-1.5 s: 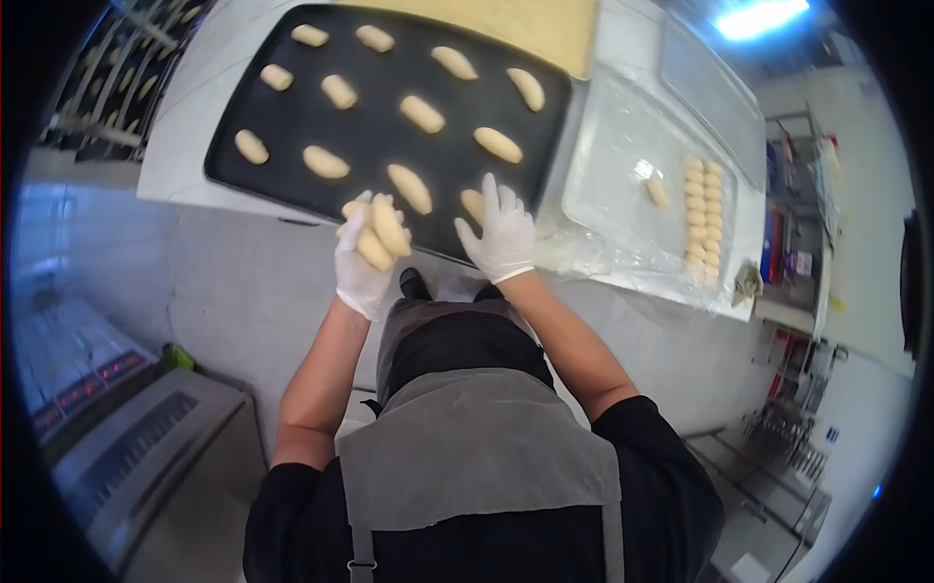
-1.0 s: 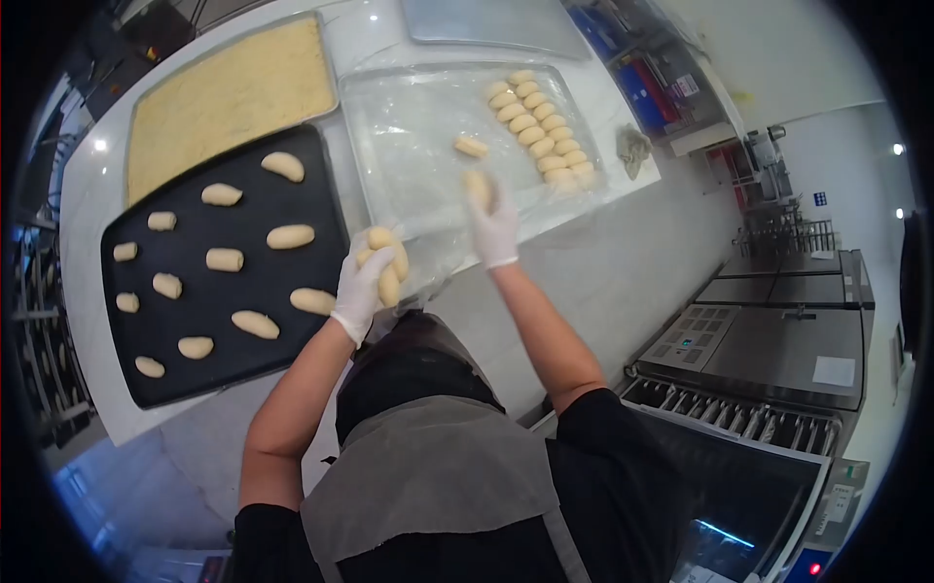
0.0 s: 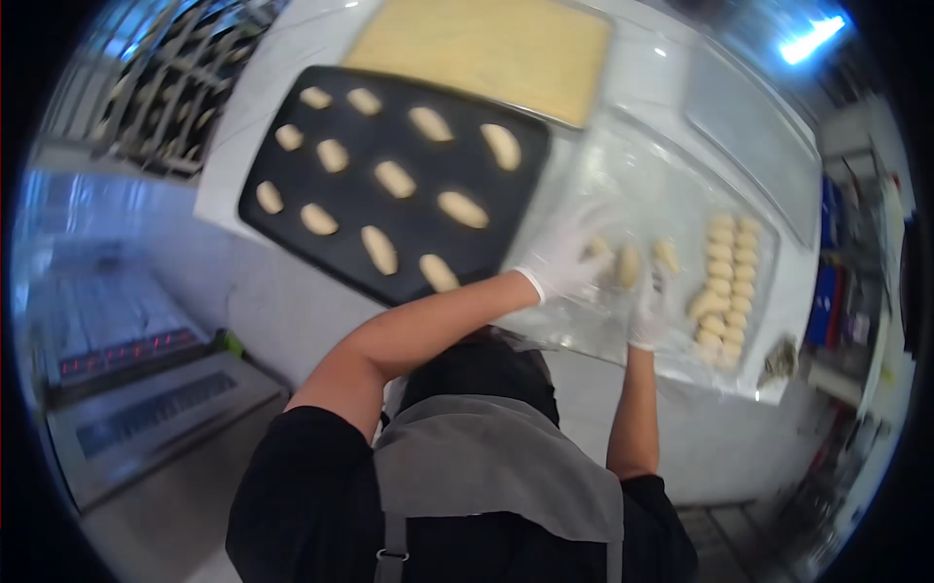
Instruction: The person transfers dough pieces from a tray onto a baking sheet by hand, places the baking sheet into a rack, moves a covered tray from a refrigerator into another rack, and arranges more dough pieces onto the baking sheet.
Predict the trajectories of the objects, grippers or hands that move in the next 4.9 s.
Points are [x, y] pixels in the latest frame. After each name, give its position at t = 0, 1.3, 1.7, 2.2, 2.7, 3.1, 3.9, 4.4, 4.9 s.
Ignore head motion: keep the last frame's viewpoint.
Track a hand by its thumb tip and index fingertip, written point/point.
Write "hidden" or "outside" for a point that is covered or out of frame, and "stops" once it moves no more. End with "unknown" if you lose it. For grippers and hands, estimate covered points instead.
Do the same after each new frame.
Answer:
black baking sheet with dough pieces: [391, 182] [378, 181] [366, 176] [349, 173] [215, 263] [161, 299] [187, 227] [207, 192] [194, 175]
handful of oval dough pieces: [613, 259] [591, 242] stops
left hand: [605, 255]/[615, 219] [251, 178]/[253, 167] [252, 177]/[248, 173] [237, 198]/[240, 204] [169, 322]/[189, 323] [162, 379]/[169, 376] [177, 292]/[184, 292] [212, 227]/[221, 227] [186, 190]/[193, 191]
right hand: [644, 274]/[655, 260] [470, 154]/[503, 145] [487, 150]/[520, 139] [499, 253]/[504, 269] [283, 219]/[294, 226] [179, 232]/[178, 238] [226, 172]/[226, 171] [216, 209]/[219, 218] [49, 244]/[48, 233]

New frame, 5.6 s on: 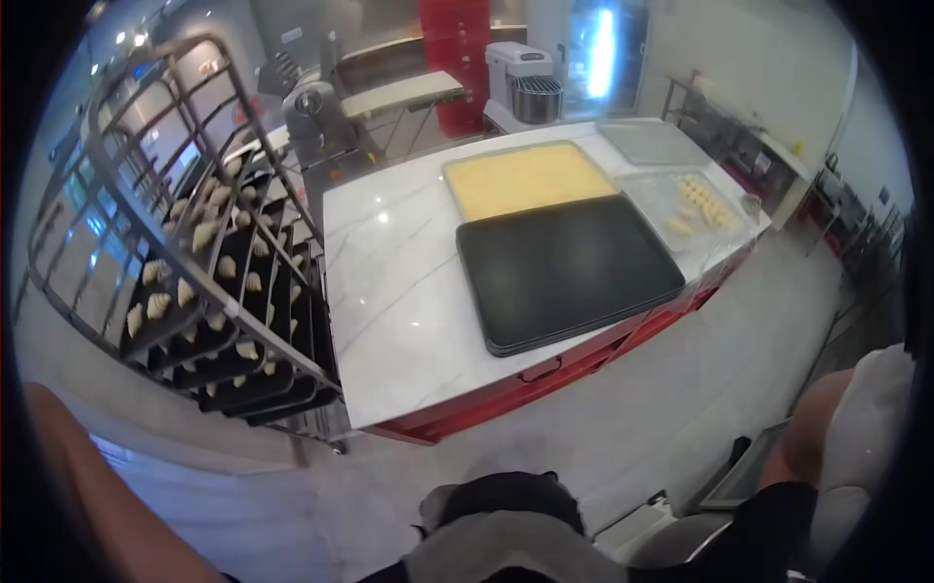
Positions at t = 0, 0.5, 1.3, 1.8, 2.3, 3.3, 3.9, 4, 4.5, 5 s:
handful of oval dough pieces: [679, 226] [679, 226] [683, 228] [659, 213] [648, 233] [637, 285] [649, 281] [651, 281] [651, 279] hidden
oval dough piece: hidden hidden [708, 212] [708, 227] [625, 221] [608, 224] stops
left hand: [173, 523]/[157, 505] [662, 204]/[674, 153] [687, 229]/[685, 213] [653, 191]/[655, 195] [637, 218]/[642, 211] [645, 277]/[631, 270] [650, 288]/[646, 267] [654, 289]/[650, 270] unknown
right hand: [763, 405]/[762, 355] [816, 206]/[812, 181] [714, 217]/[718, 208] [715, 210]/[710, 213] [644, 216]/[636, 202] [640, 251]/[641, 242] stops

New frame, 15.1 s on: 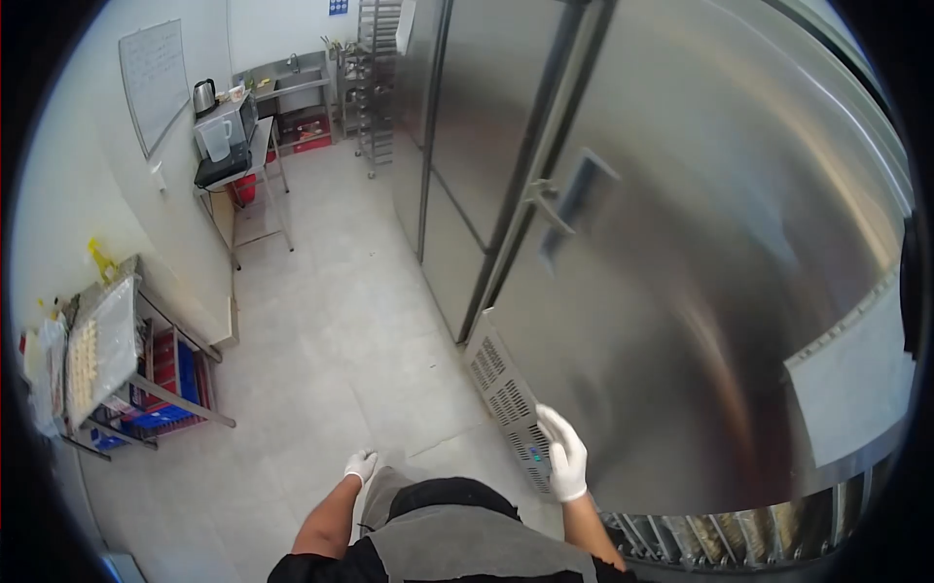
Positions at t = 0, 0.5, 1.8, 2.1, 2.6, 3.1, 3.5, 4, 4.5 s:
plastic-covered tray with dough sheet: hidden hidden [494, 129] [494, 129] [520, 139] [489, 137] [428, 133] [325, 133] [233, 166]
stainless steel refrigerator door: [496, 117] [496, 117] [462, 214] [549, 305] [506, 361] stops
left hand: [375, 456]/[372, 452] [278, 393]/[279, 396] [352, 166]/[357, 168] [375, 174]/[384, 180] [381, 180]/[385, 186] [428, 130]/[438, 144] [443, 142]/[448, 154] [344, 144]/[338, 153] [256, 165]/[249, 170]
right hand: [556, 443]/[550, 412] [431, 205]/[445, 190] [291, 223]/[291, 249] [345, 291]/[342, 315] [505, 169]/[511, 179] [449, 183]/[453, 185] [368, 185]/[371, 187] [218, 200]/[228, 217] [155, 214]/[154, 234]

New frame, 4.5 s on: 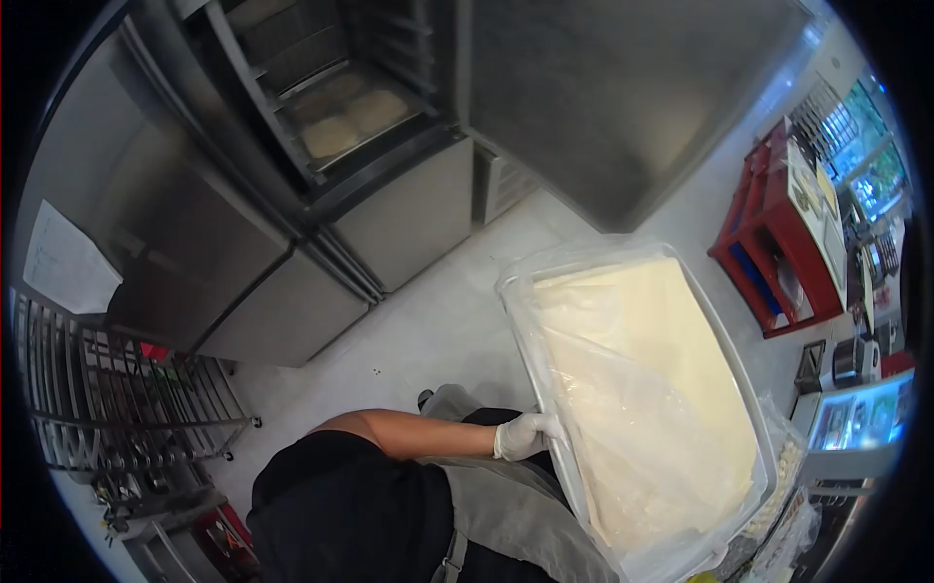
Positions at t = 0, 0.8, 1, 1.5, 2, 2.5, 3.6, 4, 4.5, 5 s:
plastic-covered tray with dough sheet: [642, 408] [809, 305] [816, 251] [804, 154] [754, 64] [721, 26] [688, 6] outside outside outside
stainless steel refrigerator door: [620, 95] [597, 56] [592, 52] [684, 59] hidden hidden hidden hidden hidden hidden
left hand: [553, 431]/[572, 433] [761, 290]/[773, 289] [775, 240]/[785, 240] [776, 153]/[778, 151] [730, 66]/[731, 64] [695, 32]/[693, 29] [653, 4]/[653, 4] [668, 0]/outside [668, 21]/[652, 18] [660, 39]/[655, 35]
right hand: [718, 498]/[721, 477] [803, 436]/[801, 427] [823, 384]/[818, 378] [827, 272]/[821, 268] [798, 148]/[793, 146] [756, 81]/[751, 79] [716, 55]/[711, 53] [687, 14]/[684, 12] outside outside

